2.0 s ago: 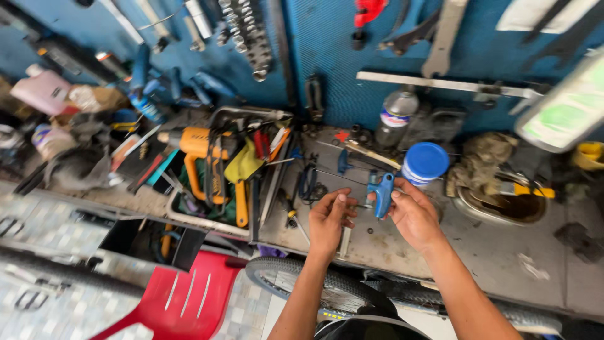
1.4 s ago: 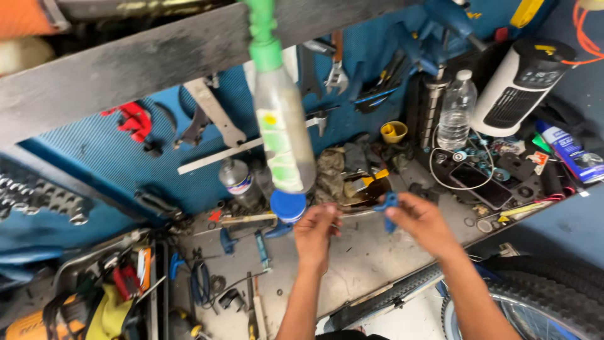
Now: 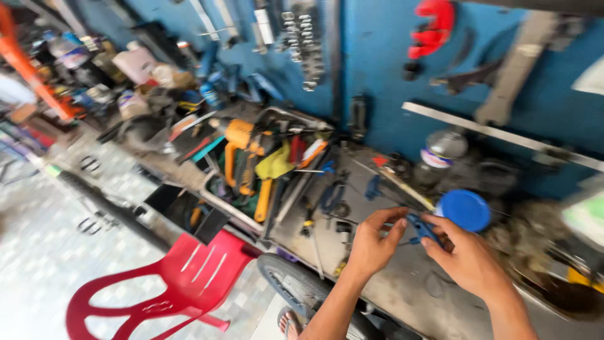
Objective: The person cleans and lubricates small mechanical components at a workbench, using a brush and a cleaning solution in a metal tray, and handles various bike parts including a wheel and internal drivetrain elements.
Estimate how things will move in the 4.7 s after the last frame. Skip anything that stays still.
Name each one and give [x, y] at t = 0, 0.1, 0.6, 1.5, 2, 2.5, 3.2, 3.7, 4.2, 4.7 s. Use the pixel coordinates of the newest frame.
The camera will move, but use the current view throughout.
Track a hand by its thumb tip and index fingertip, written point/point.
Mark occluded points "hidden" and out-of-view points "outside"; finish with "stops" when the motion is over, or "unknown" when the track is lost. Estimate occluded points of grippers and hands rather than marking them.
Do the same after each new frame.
large blue T-handle hex key: [420, 229] [369, 216] [257, 88] [260, 93] [264, 94] stops
bright blue T-handle hex key: hidden hidden hidden hidden hidden hidden hidden hidden [352, 173] [367, 194]
left hand: [402, 222]/[403, 210] [360, 217]/[359, 202] [220, 209]/[222, 201] [188, 206]/[192, 201] [200, 206]/[205, 200] [226, 200]/[232, 195] [308, 226]/[313, 222] [295, 224]/[299, 220] [294, 226]/[298, 221] [336, 231]/[339, 226]
right hand: [423, 243]/[427, 219] [383, 225]/[384, 203] [303, 98]/[308, 88] [293, 95]/[298, 87] [282, 100]/[288, 89] [322, 112]/[327, 114] [337, 207]/[348, 209] [331, 201]/[335, 204] [361, 195]/[367, 190] [379, 229]/[382, 223]

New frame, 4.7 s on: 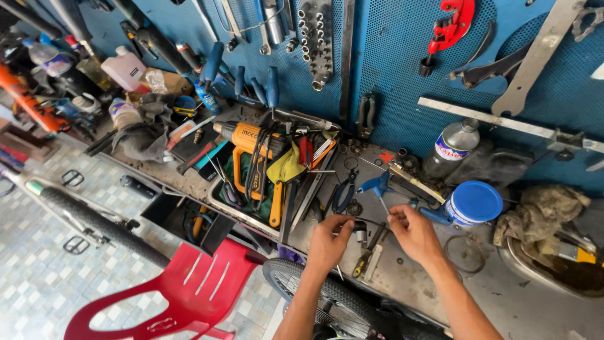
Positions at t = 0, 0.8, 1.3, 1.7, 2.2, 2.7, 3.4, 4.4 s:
bright blue T-handle hex key: [376, 184] [292, 203] [282, 175] [285, 179] stops
small dark blue T-handle hex key: [380, 181] [380, 181] [380, 181] [380, 181] [380, 181] [371, 176] [303, 138] [292, 146]
yellow and black screwdriver: [318, 221] [318, 221] [318, 221] [318, 221] [318, 221] [318, 221] [318, 221] [330, 225]
left hand: [352, 223]/[353, 218] [298, 223]/[295, 223] [277, 185]/[269, 183] [326, 202]/[313, 188] [325, 246]/[313, 246] [286, 271]/[274, 276] [270, 300]/[259, 301] [303, 282]/[296, 282]
right hand: [390, 219]/[391, 213] [342, 236]/[337, 224] [407, 274]/[404, 263] [427, 309]/[425, 308] [397, 199]/[398, 196] [382, 180]/[385, 176] [305, 143]/[305, 143] [349, 235]/[349, 243]

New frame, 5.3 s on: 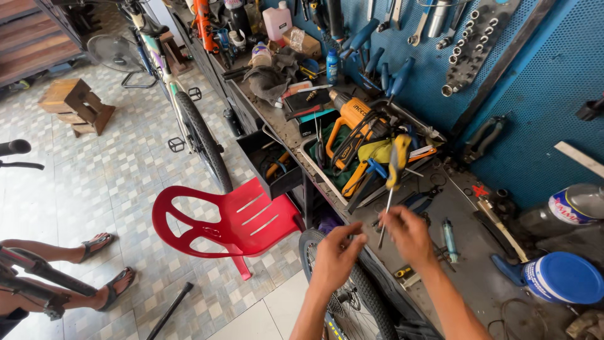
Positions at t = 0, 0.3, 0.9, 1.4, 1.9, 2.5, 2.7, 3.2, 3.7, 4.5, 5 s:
yellow and black screwdriver: [394, 175] [385, 220] [378, 131] [298, 113] [255, 64] outside outside [335, 21] stops
light blue grease syringe: [449, 240] [449, 240] [449, 240] [449, 240] [449, 240] [449, 240] [449, 240] [449, 240] [449, 240] [469, 247] [395, 189]
left hand: [364, 238]/[361, 226] [399, 240]/[396, 233] [332, 162]/[324, 135] [302, 140]/[298, 119] [273, 71]/[266, 64] outside [335, 5]/outside [324, 23]/[318, 5] [368, 150]/[370, 140] [386, 241]/[388, 225] [337, 229]/[338, 217]
right hand: [387, 218]/[383, 219] [396, 258]/[398, 240] [391, 139]/[411, 123] [297, 121]/[305, 103] [312, 108]/[320, 108] [323, 99]/[333, 102] [330, 101]/[339, 105] [348, 111]/[360, 113] [467, 218]/[481, 222] [461, 264]/[475, 266] [398, 206]/[399, 211]

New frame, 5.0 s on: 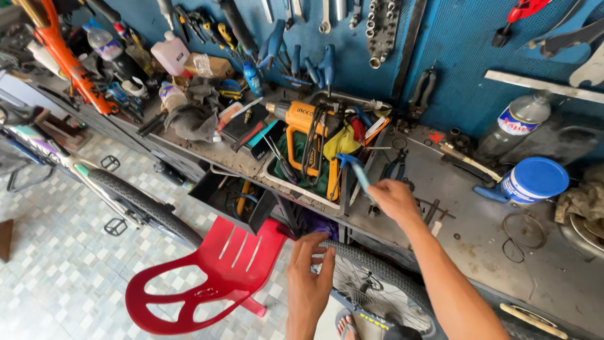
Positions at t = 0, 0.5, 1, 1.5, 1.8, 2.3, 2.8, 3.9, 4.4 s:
light blue grease syringe: [361, 178] [328, 176] stops
black socket: [419, 207] [416, 207] [412, 207] [412, 208] [411, 211] [386, 248] [356, 253] [327, 210] hidden
silver socket: [423, 216] [419, 215] [417, 215] [411, 228] [407, 237] [399, 254] [387, 195] [358, 184] [352, 178]
left hand: [331, 249]/[327, 237] [347, 250]/[340, 237] [425, 251]/[419, 243] [404, 261]/[397, 254] [392, 255]/[387, 248] [370, 235]/[387, 237] [366, 249]/[359, 244] [337, 207]/[325, 200] [347, 196]/[330, 187]
right hand: [370, 189]/[372, 192] [379, 190]/[386, 185] [413, 223]/[417, 201] [411, 221]/[410, 200] [406, 223]/[407, 204] [390, 263]/[381, 232] [379, 203]/[380, 188] [354, 188]/[350, 174] [424, 179]/[423, 167]

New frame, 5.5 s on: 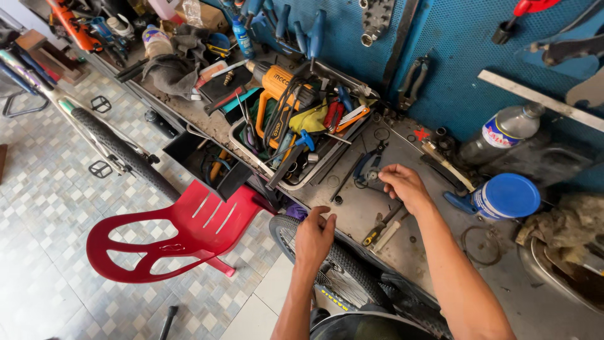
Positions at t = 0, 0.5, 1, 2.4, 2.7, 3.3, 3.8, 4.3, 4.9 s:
small derailleur pulley wheel: [373, 176] [382, 209] [465, 249] hidden hidden hidden hidden hidden hidden
bunch of cleaning brushes: [446, 168] [446, 168] [446, 168] [428, 158] [374, 101] stops
blue-handled cable cutters: [368, 163] [368, 163] [368, 163] [368, 163] [368, 163] [368, 163] [367, 168] [392, 154] [374, 105]
left hand: [334, 216]/[327, 210] [366, 223]/[363, 216] [428, 259]/[425, 250] [339, 224]/[334, 219] [329, 229]/[324, 225] [325, 218]/[320, 213] [333, 223]/[328, 218] [339, 226]/[333, 220] [314, 231]/[308, 225]
right hand: [380, 174]/[381, 175] [395, 212]/[392, 209] [477, 257]/[474, 253] [424, 174]/[438, 166] [381, 121]/[391, 106] [378, 142]/[381, 138] [376, 171]/[371, 166] [395, 134]/[397, 130] [397, 73]/[398, 72]

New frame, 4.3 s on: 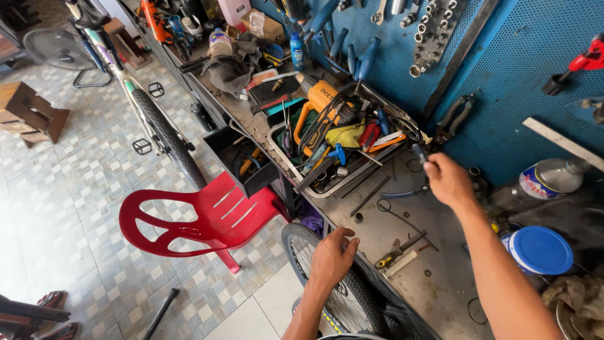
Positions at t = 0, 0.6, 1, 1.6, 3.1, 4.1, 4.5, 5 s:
blue-handled cable cutters: [420, 181] [411, 131] [404, 189] [391, 207] [467, 106] stops
thin black metal rod: [370, 196] [370, 196] [370, 196] [370, 196] [370, 196] [376, 105] hidden hidden
left hand: [356, 239]/[350, 233] [330, 239]/[325, 233] [389, 217]/[384, 202] [401, 224]/[398, 222] [362, 238]/[360, 229] [344, 237]/[342, 229] [354, 227]/[350, 217] [364, 224]/[367, 211]
right hand: [426, 163]/[428, 159] [438, 105]/[439, 104] [398, 166]/[396, 157] [403, 212]/[400, 204] [390, 178]/[384, 170] [384, 119]/[389, 117] [407, 184]/[409, 178] [395, 266]/[383, 257]

